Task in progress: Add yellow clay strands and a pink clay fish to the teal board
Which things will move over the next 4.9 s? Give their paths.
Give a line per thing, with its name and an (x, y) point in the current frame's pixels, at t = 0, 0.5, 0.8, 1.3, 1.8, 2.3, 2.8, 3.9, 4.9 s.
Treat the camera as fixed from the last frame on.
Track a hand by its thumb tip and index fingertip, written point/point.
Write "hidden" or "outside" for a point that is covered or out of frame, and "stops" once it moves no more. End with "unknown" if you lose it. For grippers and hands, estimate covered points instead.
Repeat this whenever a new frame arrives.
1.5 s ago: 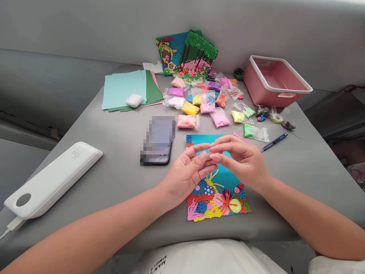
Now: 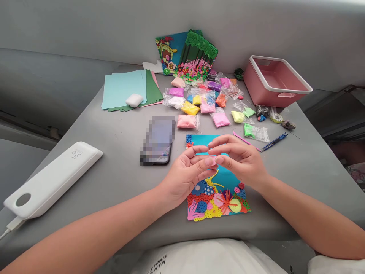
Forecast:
small pink clay piece: (214, 160) (212, 158) (209, 153) stops
left hand: (216, 158)/(208, 151) (215, 157)/(208, 150) (213, 153)/(204, 153) (217, 161)/(200, 145) (213, 160)/(204, 147) (212, 156)/(201, 145) (211, 158)/(202, 146) (211, 153)/(198, 142) (209, 152)/(197, 144)
right hand: (214, 159)/(209, 154) (209, 169)/(205, 153) (211, 159)/(208, 148) (209, 161)/(210, 155) (210, 158)/(212, 157) (213, 153)/(209, 153) (211, 156)/(209, 155) (210, 158)/(207, 150) (208, 158)/(207, 154)

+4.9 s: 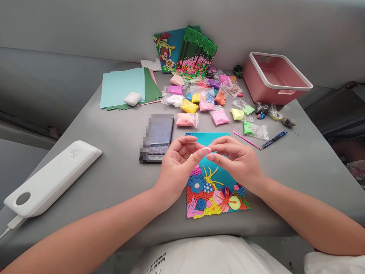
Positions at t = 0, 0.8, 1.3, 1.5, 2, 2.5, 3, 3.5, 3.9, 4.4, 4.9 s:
left hand: (207, 150)/(196, 142) (208, 151)/(195, 140) (213, 157)/(198, 140) (210, 155)/(197, 141) (210, 156)/(199, 142) (210, 153)/(199, 143) (210, 151)/(199, 142) (208, 148)/(203, 142) (209, 149)/(203, 141) (217, 155)/(204, 142) (207, 145)/(206, 142)
right hand: (207, 156)/(206, 152) (213, 147)/(209, 151) (208, 151)/(210, 153) (209, 152)/(210, 153) (209, 155)/(209, 155) (209, 150)/(208, 151) (209, 151)/(210, 154) (211, 148)/(206, 153) (210, 147)/(210, 153) (209, 145)/(208, 155) (223, 134)/(219, 137)

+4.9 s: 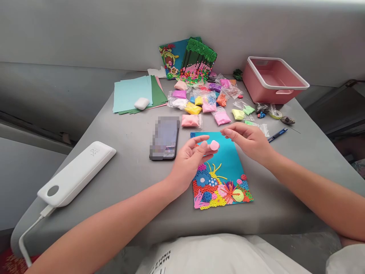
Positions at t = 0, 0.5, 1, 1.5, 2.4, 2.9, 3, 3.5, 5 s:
small pink clay piece: (214, 145) (219, 154) (219, 162) (217, 156) (215, 160) (221, 154) (220, 156) (226, 146) (220, 146)
left hand: (211, 141)/(209, 139) (214, 145)/(217, 148) (219, 148)/(219, 153) (220, 150)/(212, 144) (222, 154)/(226, 151) (222, 151)/(215, 147) (224, 154)/(217, 147) (214, 145)/(211, 140) (219, 166)/(217, 152)
right hand: (225, 131)/(221, 135) (220, 158)/(218, 154) (222, 163)/(222, 169) (220, 166)/(219, 149) (217, 160)/(214, 158) (221, 156)/(220, 155) (223, 152)/(219, 153) (225, 146)/(225, 148) (231, 151)/(223, 149)

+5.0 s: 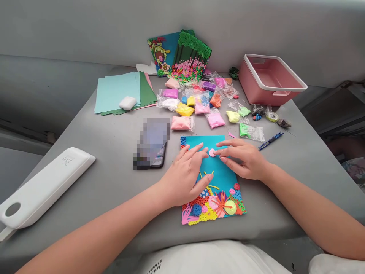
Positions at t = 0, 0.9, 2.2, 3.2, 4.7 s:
left hand: (211, 175)/(209, 158) (210, 175)/(210, 155) (211, 171)/(206, 148) (214, 172)/(211, 146) (209, 170)/(207, 146)
right hand: (224, 158)/(215, 156) (222, 152)/(219, 156) (219, 152)/(216, 153) (218, 153)/(215, 152) (217, 159)/(212, 156)

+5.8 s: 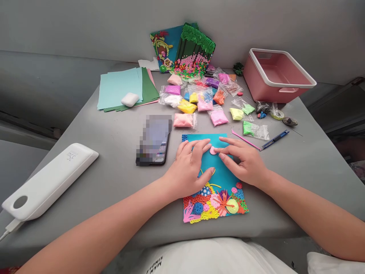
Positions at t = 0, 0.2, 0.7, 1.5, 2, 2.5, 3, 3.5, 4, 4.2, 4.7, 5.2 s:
left hand: (211, 168)/(212, 144) (211, 168)/(212, 145) (212, 168)/(213, 145) (211, 168)/(211, 146) (209, 168)/(207, 144) (210, 170)/(208, 165) (211, 170)/(209, 166) (210, 170)/(209, 165) (210, 169)/(209, 164) (210, 169)/(209, 165) (206, 152)/(202, 150) (215, 157)/(210, 153)
right hand: (223, 155)/(215, 155) (223, 156)/(215, 156) (222, 157)/(213, 157) (222, 160)/(213, 157) (226, 189)/(213, 152) (237, 185)/(212, 151) (230, 174)/(212, 148) (235, 159)/(215, 146) (217, 148)/(215, 141) (212, 147)/(211, 144) (214, 151)/(214, 143) (212, 156)/(216, 149)

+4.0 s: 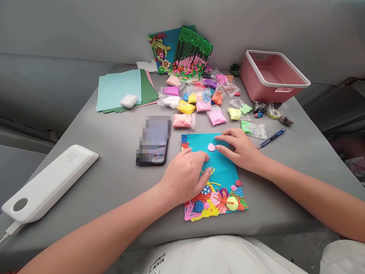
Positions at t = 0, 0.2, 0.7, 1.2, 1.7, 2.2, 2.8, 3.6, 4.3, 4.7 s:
small pink clay piece: (212, 147) (211, 147) (211, 148) (216, 154) (211, 158) (214, 148) (215, 147) (212, 148) stops
left hand: (210, 168)/(209, 163) (209, 168)/(209, 164) (206, 151)/(202, 149) (214, 156)/(210, 152) (212, 155)/(207, 149) (208, 152)/(207, 139) (210, 157)/(212, 148) stops
right hand: (216, 147)/(214, 141) (211, 147)/(210, 144) (213, 150)/(214, 142) (211, 155)/(215, 147) (212, 155)/(213, 147) (215, 144)/(216, 145) (224, 145)/(219, 146) (224, 145)/(216, 149) (223, 148)/(216, 150) (223, 152)/(214, 150)

